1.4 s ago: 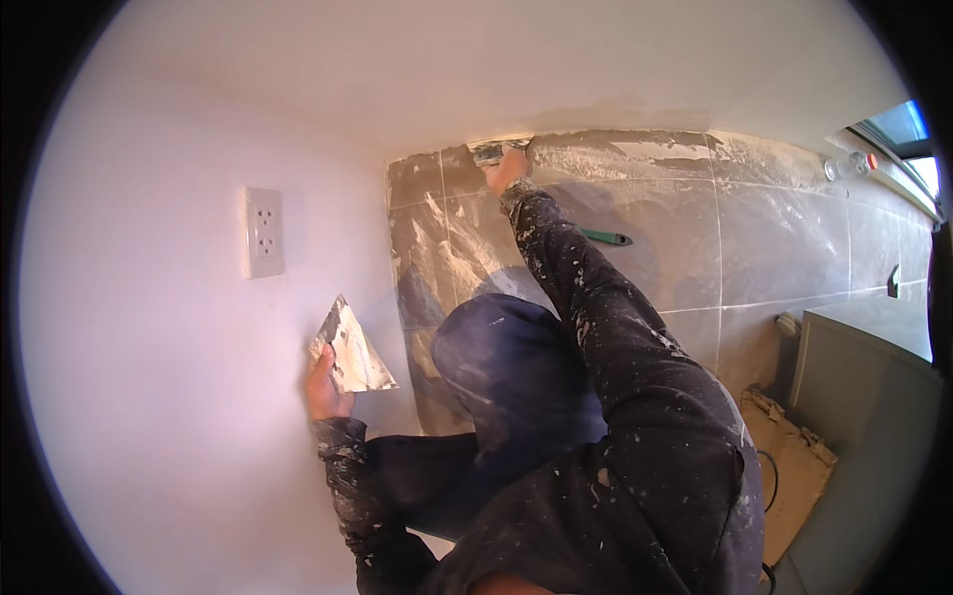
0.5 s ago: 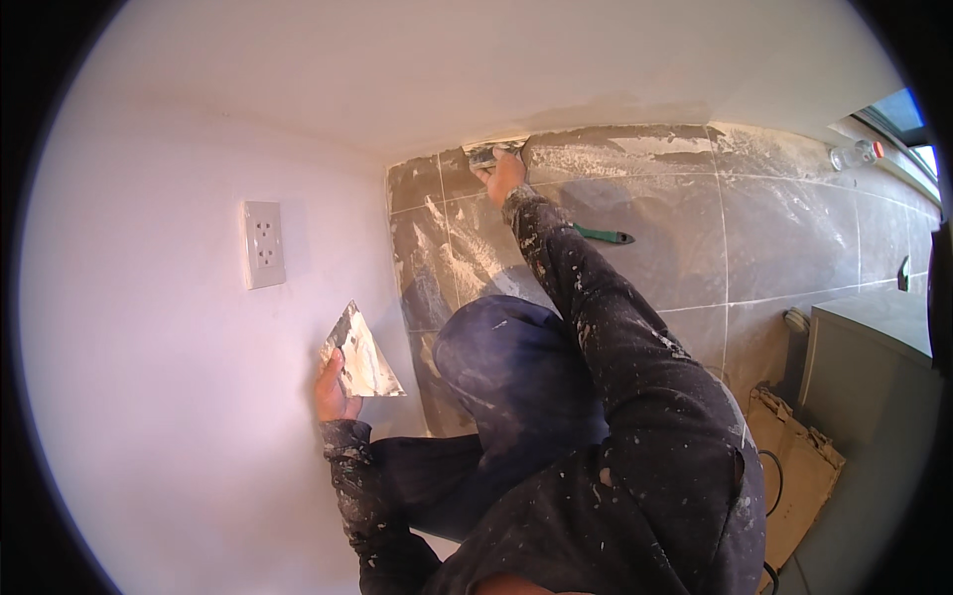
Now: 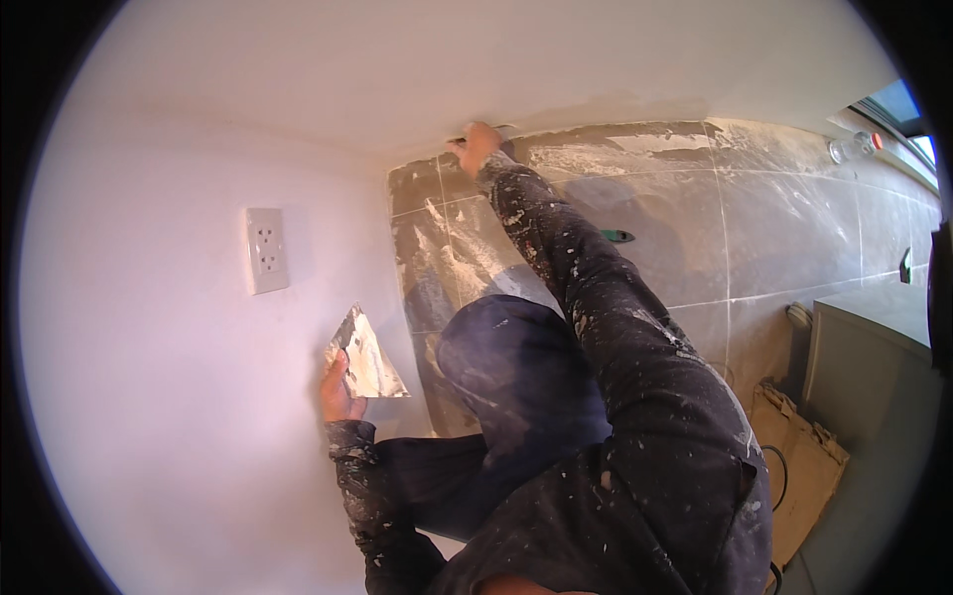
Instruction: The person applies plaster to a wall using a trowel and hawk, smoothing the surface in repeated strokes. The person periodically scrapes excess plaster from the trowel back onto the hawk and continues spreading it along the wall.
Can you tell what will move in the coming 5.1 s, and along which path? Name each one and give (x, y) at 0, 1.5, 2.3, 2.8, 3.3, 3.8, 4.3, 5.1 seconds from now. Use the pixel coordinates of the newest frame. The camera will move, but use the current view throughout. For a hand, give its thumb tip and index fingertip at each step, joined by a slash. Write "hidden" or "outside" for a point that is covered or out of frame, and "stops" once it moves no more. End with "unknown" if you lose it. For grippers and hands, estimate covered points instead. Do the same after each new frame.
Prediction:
wide metal hawk plate loaded with plaster: (365, 360) (371, 326) (365, 339) (367, 341) stops
small flat plastering trowel blade: (479, 137) (401, 305) (484, 164) (462, 135) (484, 163) (436, 133) (497, 133) (483, 157)
left hand: (340, 354)/(350, 339) (340, 329)/(350, 313) (342, 339)/(346, 325) (342, 339)/(347, 324) (344, 340)/(349, 324) (345, 339)/(350, 323) (348, 339)/(353, 322) (352, 341)/(358, 323)
right hand: (453, 146)/(469, 139) (452, 302)/(414, 332) (488, 183)/(489, 173) (436, 144)/(444, 138) (474, 165)/(483, 163) (424, 145)/(425, 140) (480, 148)/(479, 139) (472, 158)/(471, 153)

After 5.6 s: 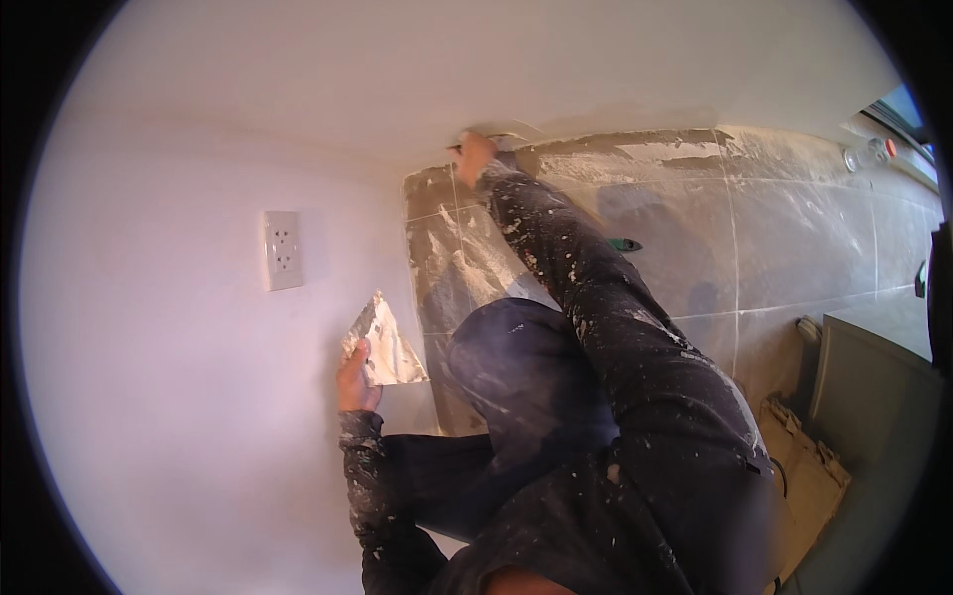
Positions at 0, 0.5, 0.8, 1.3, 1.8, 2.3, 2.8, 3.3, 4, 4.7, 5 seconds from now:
small flat plastering trowel blade: (479, 141) (508, 156) (520, 148) (517, 160) (509, 127) (542, 154) (485, 135) (485, 134) (486, 143) (493, 165) (479, 158)
right hand: (454, 158)/(459, 145) (491, 174)/(497, 152) (498, 161)/(503, 149) (502, 171)/(511, 152) (476, 121)/(488, 121) (529, 162)/(530, 154) (474, 147)/(482, 139) (456, 156)/(467, 149) (504, 141)/(496, 135) (513, 164)/(505, 161) (479, 153)/(472, 152)

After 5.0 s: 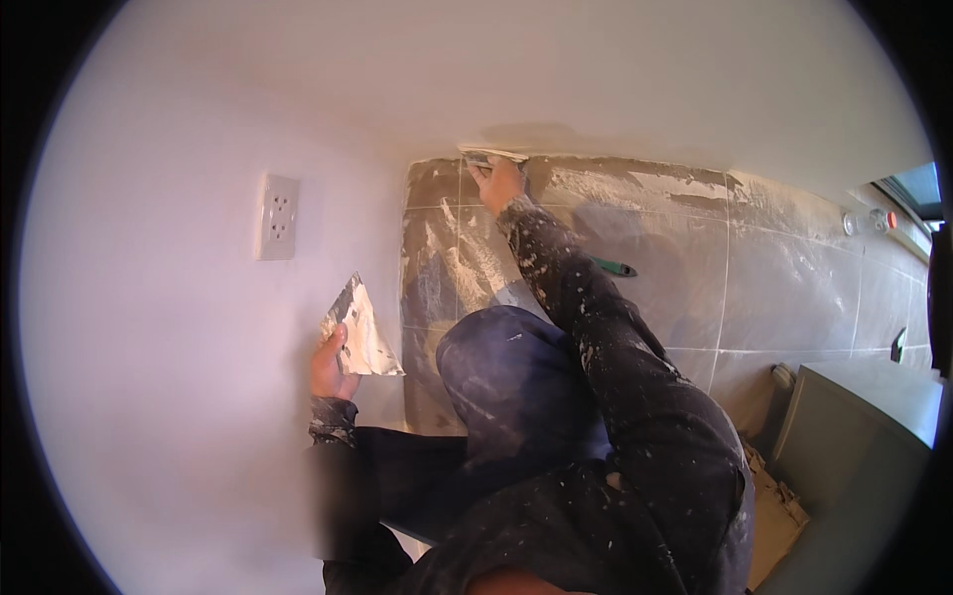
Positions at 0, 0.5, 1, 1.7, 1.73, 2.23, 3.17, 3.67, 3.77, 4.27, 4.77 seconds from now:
small flat plastering trowel blade: (491, 158) (458, 167) (598, 143) (525, 147) (540, 145) (568, 170) (554, 129) (536, 173) (505, 170) (528, 146) (592, 175)
right hand: (493, 153)/(485, 150) (474, 161)/(467, 157) (604, 145)/(597, 138) (528, 148)/(529, 147) (537, 147)/(543, 147) (560, 185)/(575, 174) (557, 132)/(561, 138) (559, 174)/(548, 170) (528, 171)/(516, 166) (539, 143)/(538, 140) (612, 178)/(609, 170)

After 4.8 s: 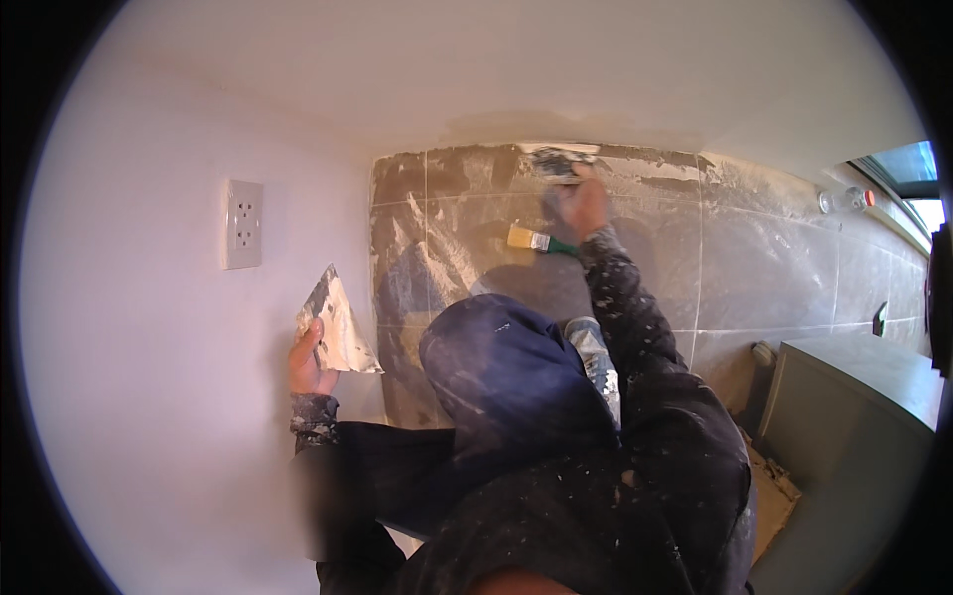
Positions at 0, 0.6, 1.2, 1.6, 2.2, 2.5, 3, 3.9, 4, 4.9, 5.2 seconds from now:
wide metal hawk plate loaded with plaster: (337, 327) (334, 329) (332, 330) (333, 330) (334, 330) (336, 330) (320, 317) (338, 328) (339, 329) (344, 317) (352, 344)
small flat plastering trowel blade: (560, 162) (523, 147) (495, 164) (467, 140) (462, 140) (607, 124) (400, 269) (311, 302) (324, 320) (477, 206) (436, 192)
left hand: (314, 324)/(325, 302) (313, 326)/(324, 305) (313, 326)/(324, 305) (313, 326)/(324, 305) (315, 325)/(327, 305) (313, 325)/(326, 304) (289, 330)/(307, 301) (304, 324)/(323, 301) (306, 324)/(326, 300) (327, 313)/(328, 298) (336, 336)/(341, 322)
right hand: (580, 164)/(577, 156) (518, 144)/(524, 135) (494, 165)/(501, 159) (434, 151)/(443, 141) (477, 140)/(471, 139) (606, 131)/(608, 128) (447, 286)/(388, 276) (339, 289)/(307, 317) (356, 315)/(325, 332) (482, 208)/(479, 196) (446, 202)/(443, 197)

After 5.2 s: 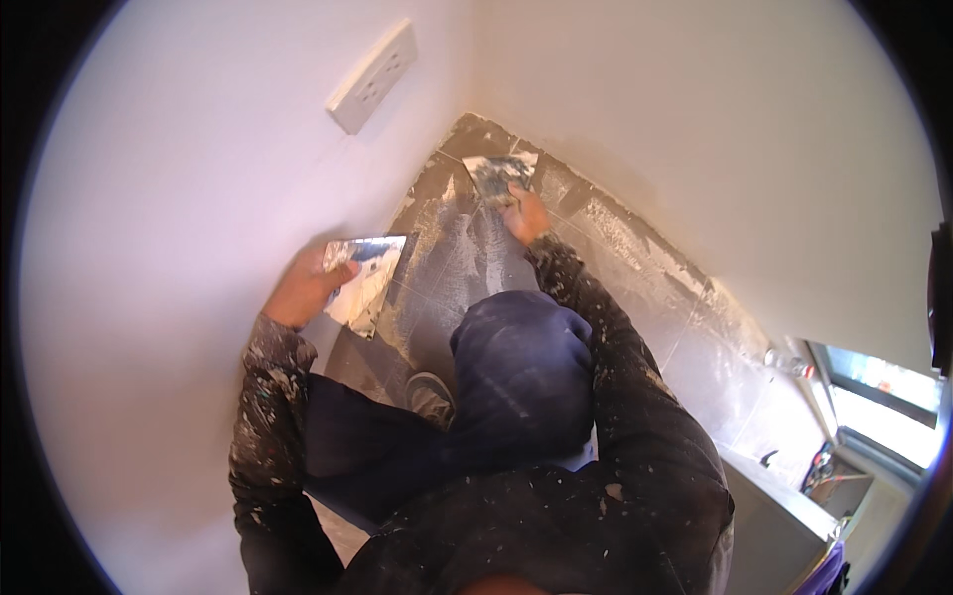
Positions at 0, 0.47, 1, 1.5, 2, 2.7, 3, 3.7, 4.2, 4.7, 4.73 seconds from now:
wide metal hawk plate loaded with plaster: (365, 280) (357, 283) (355, 284) (354, 283) (355, 281) (350, 279) (356, 274) (384, 224) (381, 207) stops
small flat plastering trowel blade: (500, 177) (489, 147) (501, 122) (500, 153) (492, 119) (507, 133) (520, 173) (551, 182) (446, 239) (443, 256) (440, 254)
left hand: (357, 262)/(359, 248) (357, 268)/(359, 254) (356, 268)/(357, 254) (358, 270)/(358, 258) (356, 269)/(359, 254) (350, 268)/(352, 251) (351, 262)/(358, 246) (363, 203)/(375, 197) (363, 193)/(379, 185) stops
right hand: (504, 191)/(501, 185) (483, 159)/(485, 149) (503, 116)/(501, 113) (495, 160)/(495, 151) (496, 124)/(493, 128) (511, 143)/(521, 145) (521, 184)/(519, 178) (568, 204)/(566, 182) (502, 280)/(439, 269) (484, 295)/(432, 281) (484, 294)/(431, 280)

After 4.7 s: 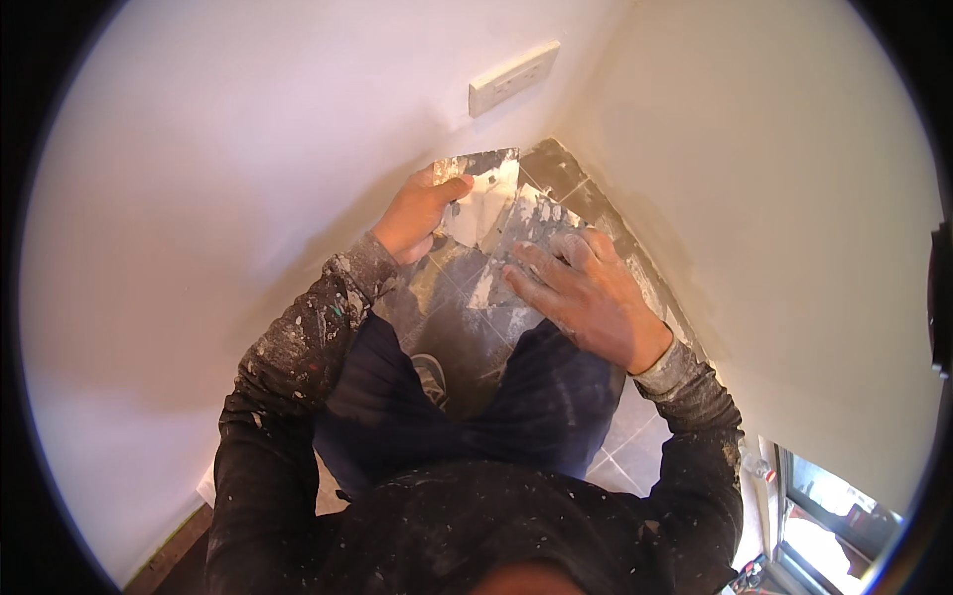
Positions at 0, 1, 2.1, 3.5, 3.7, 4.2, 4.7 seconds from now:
wide metal hawk plate loaded with plaster: (476, 196) (448, 223) (446, 221) hidden (447, 222) stops
small flat plastering trowel blade: (527, 250) (573, 188) (596, 179) (577, 195) (580, 185) stops
left hand: (471, 177)/(478, 174) (447, 203)/(450, 198) (445, 203)/(451, 198) unknown
right hand: (549, 295)/(513, 268) (573, 200)/(571, 192) (578, 185)/(584, 182) (582, 198)/(580, 192) (584, 189)/(581, 183) (574, 197)/(576, 190) (561, 195)/(568, 187)

